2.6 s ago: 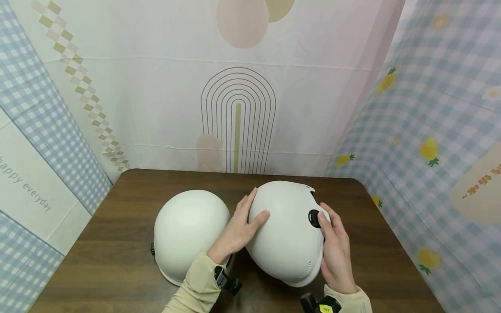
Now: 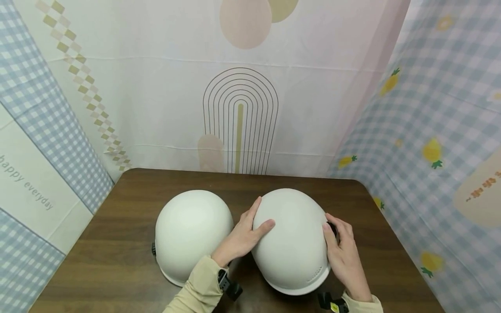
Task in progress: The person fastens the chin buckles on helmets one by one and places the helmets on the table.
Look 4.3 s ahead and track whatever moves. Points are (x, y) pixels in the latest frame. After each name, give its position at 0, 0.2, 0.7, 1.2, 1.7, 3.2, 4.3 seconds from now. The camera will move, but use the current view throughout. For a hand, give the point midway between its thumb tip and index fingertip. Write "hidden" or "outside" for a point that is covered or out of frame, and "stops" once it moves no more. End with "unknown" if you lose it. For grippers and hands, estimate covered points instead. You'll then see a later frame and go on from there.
left hand: (267, 207) (268, 209) (268, 213) (269, 214) (270, 215) (273, 218) (274, 219)
right hand: (326, 218) (327, 218) (331, 222) (331, 224) (330, 226) (327, 228) (328, 231)

